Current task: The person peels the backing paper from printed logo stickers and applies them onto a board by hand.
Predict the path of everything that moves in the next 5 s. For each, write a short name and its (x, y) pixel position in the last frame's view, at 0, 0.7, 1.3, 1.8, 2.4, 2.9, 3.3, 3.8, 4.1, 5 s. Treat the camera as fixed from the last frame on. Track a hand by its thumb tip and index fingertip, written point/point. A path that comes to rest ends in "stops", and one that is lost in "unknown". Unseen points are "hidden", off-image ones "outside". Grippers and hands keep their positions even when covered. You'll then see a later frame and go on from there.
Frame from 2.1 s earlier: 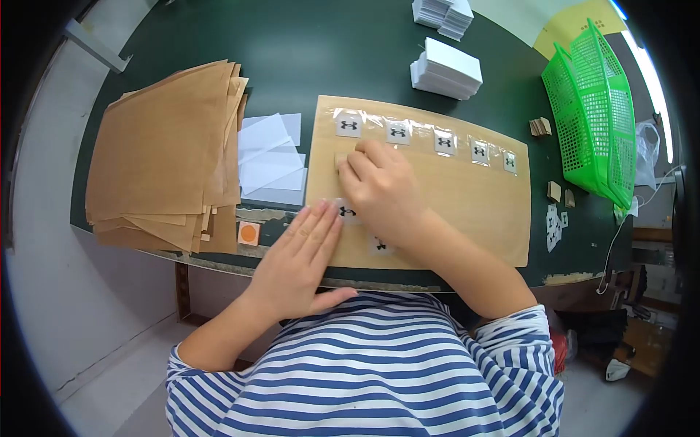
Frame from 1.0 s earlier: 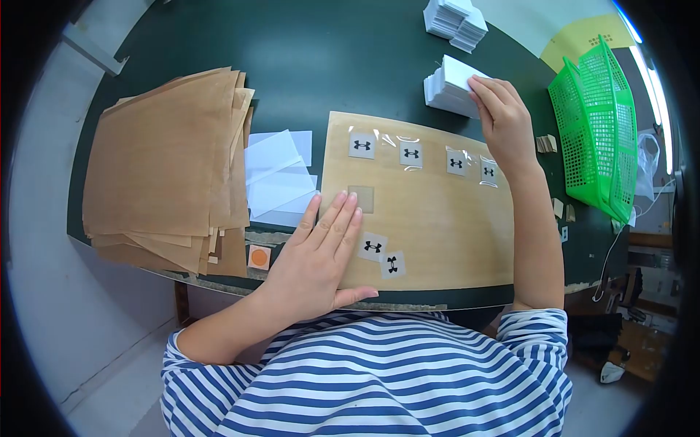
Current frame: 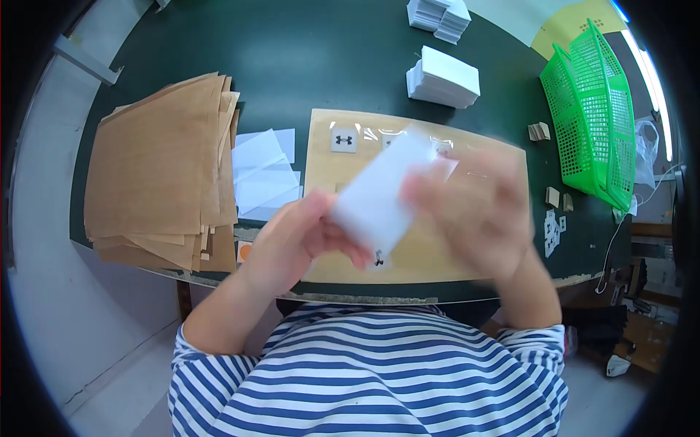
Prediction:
white backing paper sheet: (385, 191) (356, 302) (348, 300) (384, 286) (243, 178) stops
clear adhesive film: hidden hidden hidden hidden (387, 256) (363, 291) (415, 291) (439, 287) (448, 284) (434, 253)
gray sticker with black logo: (378, 258) (378, 258) (378, 258) (378, 258) (378, 258) (378, 256) (423, 258) (438, 252) stops
left hand: (337, 226)/(366, 220) (364, 275)/(354, 301) (350, 271)/(343, 298) (338, 271)/(331, 261) (342, 245)/(342, 242) (339, 291)/(335, 293) (391, 295)/(389, 298) (424, 288)/(417, 292) (426, 281)/(418, 285) (420, 243)/(410, 244)
right hand: (427, 191)/(417, 188) (365, 276)/(349, 252) (352, 277)/(334, 258) (360, 277)/(355, 271) (429, 244)/(430, 253) (393, 283)/(389, 279) (434, 285)/(434, 277) (454, 280)/(459, 279) (464, 272)/(472, 275) (449, 256)/(458, 267)

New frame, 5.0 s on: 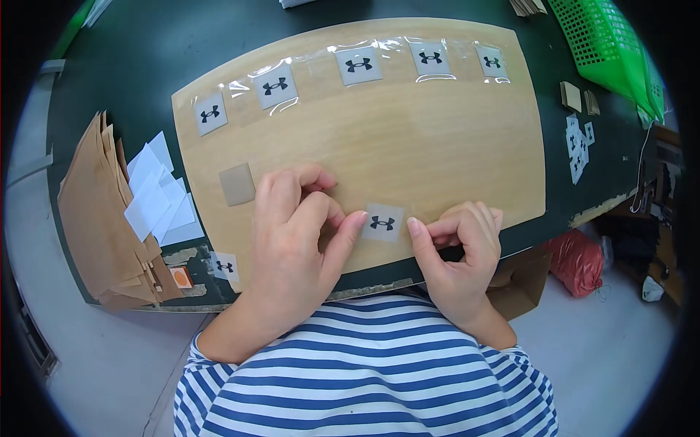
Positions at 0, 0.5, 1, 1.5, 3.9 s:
clear adhesive film: (384, 226) (387, 228) (198, 246) (193, 238) (241, 193)
gray sticker with black logo: (382, 223) (380, 227) (185, 245) (177, 236) (222, 188)
left hand: (357, 216)/(338, 224) (351, 220)/(332, 231) (176, 244)/(160, 258) (176, 245)/(158, 256) unknown
right hand: (413, 221)/(428, 238) (419, 229)/(430, 236) (239, 229)/(240, 228) (225, 229)/(221, 227) (247, 185)/(258, 181)

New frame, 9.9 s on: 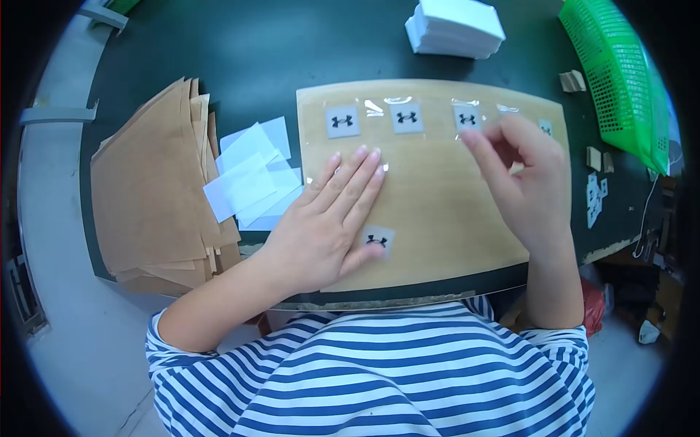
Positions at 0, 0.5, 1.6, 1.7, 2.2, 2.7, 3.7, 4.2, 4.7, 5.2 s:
white backing paper sheet: (462, 14) (459, 9) (439, 310) (425, 336) (432, 316) (388, 311) (400, 315) (398, 314) (407, 312) (397, 309)
small brown cardboard square: hidden hidden hidden hidden hidden hidden (571, 79) (574, 82) (423, 157) (410, 182)
left hand: (372, 234)/(374, 173) (397, 284)/(396, 180) (426, 303)/(421, 262) (423, 305)/(424, 278) (442, 302)/(419, 328) (394, 306)/(372, 329) (405, 311)/(384, 331) (404, 310)/(382, 330) (412, 309)/(385, 327) (401, 305)/(374, 322)
right hand: (470, 138)/(483, 153) (473, 33)/(467, 22) (468, 322)/(457, 325) (449, 341)/(440, 346) (436, 294)/(423, 272) (582, 91)/(579, 72) (584, 87)/(578, 80) (585, 84)/(580, 80) (444, 177)/(437, 162) (415, 212)/(407, 191)

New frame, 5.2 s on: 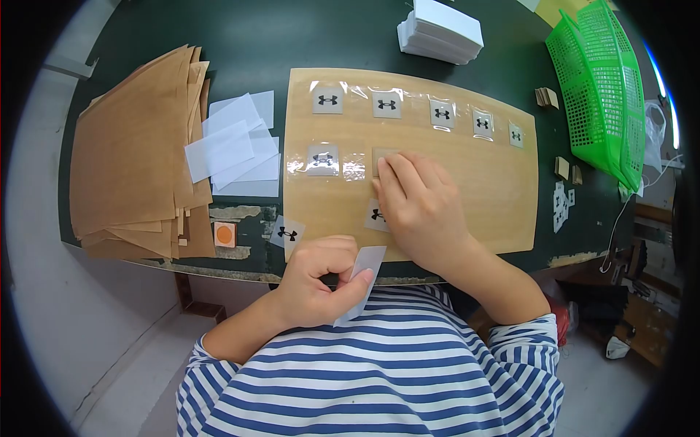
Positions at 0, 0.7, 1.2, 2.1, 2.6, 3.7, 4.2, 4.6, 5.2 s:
gray sticker with black logo: (377, 215) (377, 215) (377, 215) (377, 215) (381, 215) (394, 212) (386, 168) (377, 187) (386, 185)
white backing paper sheet: (362, 284) (364, 285) (367, 282) (229, 125) stops
clear adhesive film: hidden hidden hidden (413, 230) (389, 219) (398, 211) (387, 162) (378, 181) (386, 178)
small brown cardboard square: (383, 161) (384, 162) (384, 162) (384, 162) (384, 162) (384, 162) (384, 162) (387, 174) (385, 172)
left hand: (366, 277)/(338, 292) (378, 263)/(359, 291) (372, 263)/(365, 279) (365, 208)/(373, 208) (367, 217)/(353, 223) (367, 209)/(352, 217) (364, 156)/(351, 161) (355, 172)/(344, 175) (355, 172)/(342, 173)
right hand: (385, 188)/(380, 166) (383, 259)/(364, 234) (383, 259)/(369, 242) (467, 228)/(470, 238) (413, 225)/(420, 229) (420, 207)/(433, 215) (403, 163)/(421, 165) (390, 187)/(410, 195) (399, 190)/(418, 192)

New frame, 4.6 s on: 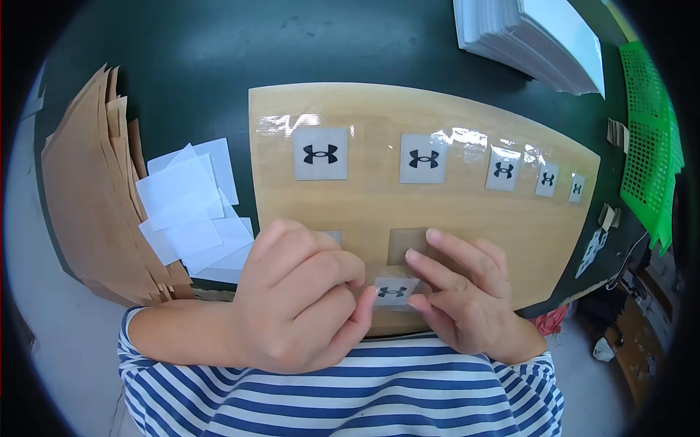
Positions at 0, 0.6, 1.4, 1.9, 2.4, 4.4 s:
gray sticker with black logo: (393, 292) (405, 295) (406, 247) stops
clear adhesive film: (394, 294) (405, 297) (409, 251) stops
left hand: (364, 285)/(348, 306) (364, 288)/(344, 309) (369, 249)/(350, 263) (371, 248)/(350, 263) (370, 248)/(349, 262) (375, 245)/(354, 257)
right hand: (410, 290)/(432, 303) (420, 301)/(443, 309) (428, 251)/(451, 256) (429, 251)/(452, 255) (429, 251)/(452, 256) (431, 242)/(454, 255)

